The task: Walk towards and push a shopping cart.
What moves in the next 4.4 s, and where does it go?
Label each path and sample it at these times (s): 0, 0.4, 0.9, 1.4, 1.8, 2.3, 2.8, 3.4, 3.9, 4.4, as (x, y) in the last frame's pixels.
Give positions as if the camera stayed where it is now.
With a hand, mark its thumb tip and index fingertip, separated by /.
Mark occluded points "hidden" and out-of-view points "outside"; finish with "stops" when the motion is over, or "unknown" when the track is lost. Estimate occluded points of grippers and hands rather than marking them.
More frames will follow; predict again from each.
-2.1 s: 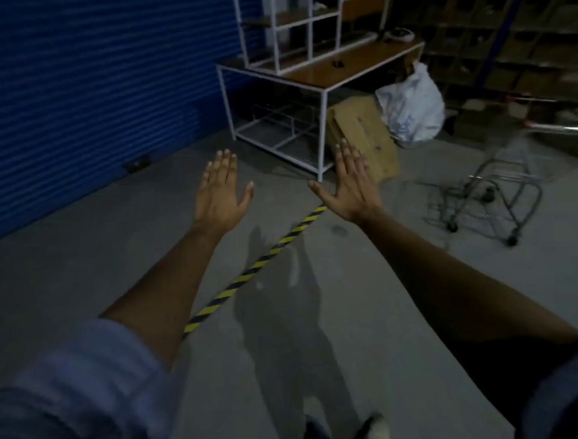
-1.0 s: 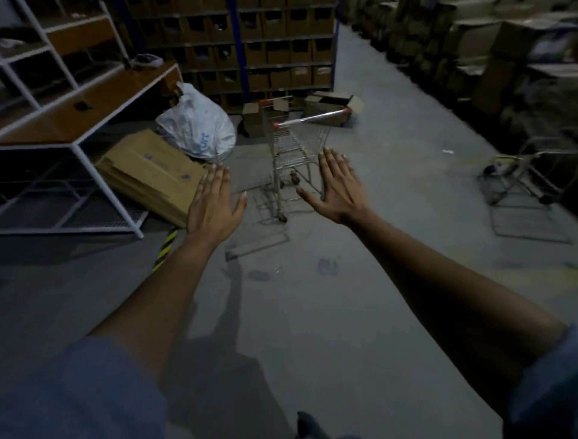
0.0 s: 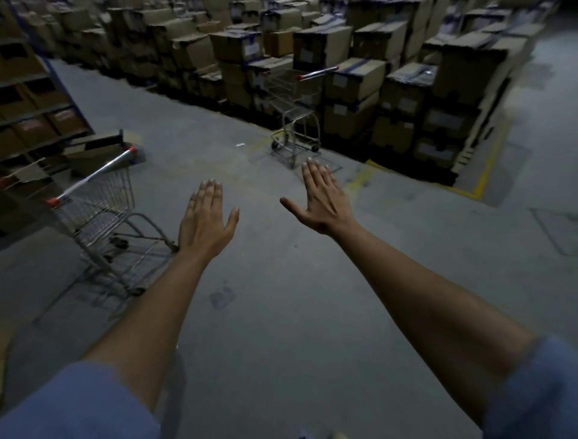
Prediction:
left hand: (234, 209)/(213, 185) (325, 206)/(311, 179) (510, 210)/(497, 176) outside outside outside unknown
right hand: (284, 197)/(308, 164) (390, 212)/(428, 187) outside outside outside unknown

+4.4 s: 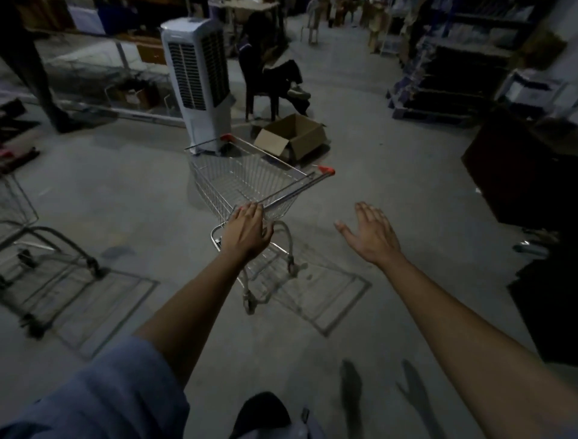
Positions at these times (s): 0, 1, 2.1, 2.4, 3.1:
wire shopping cart with red corners: (253, 199) (240, 207) (401, 298) (483, 432) hidden
left hand: (271, 223)/(258, 204) (270, 202)/(257, 222) (351, 318)/(326, 321) outside unknown
right hand: (337, 224)/(360, 209) (312, 177)/(318, 189) (438, 389)/(434, 418) outside unknown

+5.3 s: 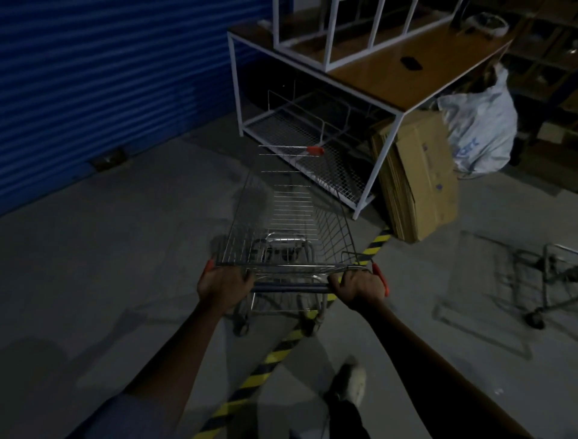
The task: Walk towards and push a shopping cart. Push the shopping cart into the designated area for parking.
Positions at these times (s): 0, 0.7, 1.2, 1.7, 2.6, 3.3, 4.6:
wire shopping cart with red corners: hidden (332, 140) (334, 101) (339, 92) (354, 102) hidden hidden

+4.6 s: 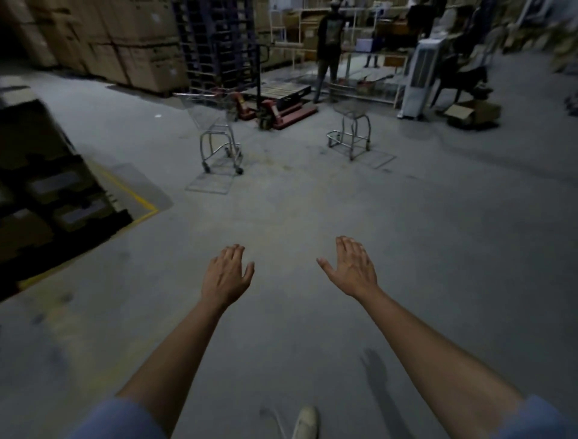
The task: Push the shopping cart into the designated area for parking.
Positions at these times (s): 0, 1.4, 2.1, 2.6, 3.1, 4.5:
wire shopping cart with red corners: (350, 116) (350, 116) (350, 116) (350, 116) (372, 71) (363, 79)
left hand: (252, 263)/(241, 250) (355, 103)/(351, 100) (387, 86)/(383, 87) (389, 81)/(385, 81) (375, 78)/(373, 81) (376, 84)/(378, 93)
right hand: (320, 256)/(341, 238) (383, 98)/(394, 97) (408, 73)/(416, 72) (408, 70)/(413, 70) (390, 66)/(390, 68) (367, 79)/(365, 84)

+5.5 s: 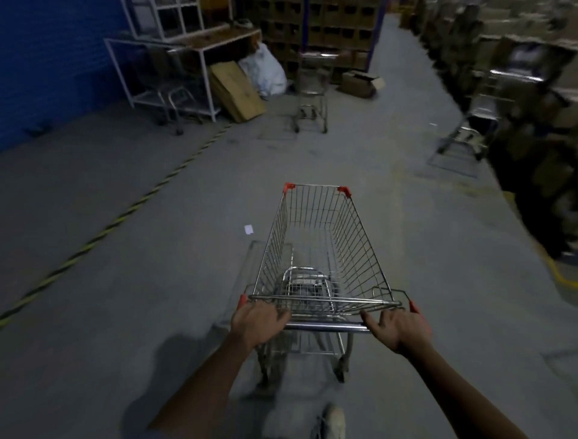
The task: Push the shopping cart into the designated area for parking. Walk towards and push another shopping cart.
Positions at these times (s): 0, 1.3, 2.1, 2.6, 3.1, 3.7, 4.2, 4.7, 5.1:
wire shopping cart with red corners: (314, 267) (206, 118) (150, 83) (127, 72) (112, 61) (114, 57) hidden hidden hidden
left hand: (288, 308)/(267, 321) (205, 127)/(202, 135) (148, 91)/(146, 98) (126, 88)/(124, 87) (111, 72)/(108, 77) (127, 67)/(126, 64) (203, 68)/(208, 69) (262, 75)/(268, 78) (302, 80)/(308, 81)
right hand: (363, 311)/(387, 328) (244, 121)/(245, 126) (176, 83)/(183, 93) (151, 77)/(157, 78) (134, 66)/(136, 67) (150, 59)/(158, 63) (220, 58)/(232, 67) (271, 72)/(279, 79) (301, 74)/(306, 81)

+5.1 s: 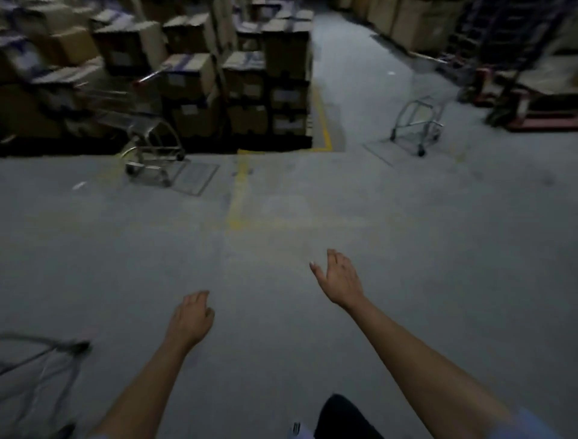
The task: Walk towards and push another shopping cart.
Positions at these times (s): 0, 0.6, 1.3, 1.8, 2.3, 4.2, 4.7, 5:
wire shopping cart with white-banded handle: (426, 101) (426, 101) (426, 101) (426, 101) (426, 101) (466, 62) (493, 84) (513, 97)
left hand: (209, 310)/(204, 294) (316, 153)/(312, 145) (382, 112)/(380, 108) (392, 87)/(387, 86) (389, 76)/(385, 77) (450, 60)/(449, 68) (472, 89)/(470, 89) (504, 98)/(503, 107)
right hand: (314, 264)/(332, 250) (393, 140)/(414, 143) (439, 90)/(455, 94) (436, 71)/(446, 77) (426, 57)/(433, 62) (450, 61)/(451, 75) (471, 75)/(459, 97) (488, 84)/(475, 109)

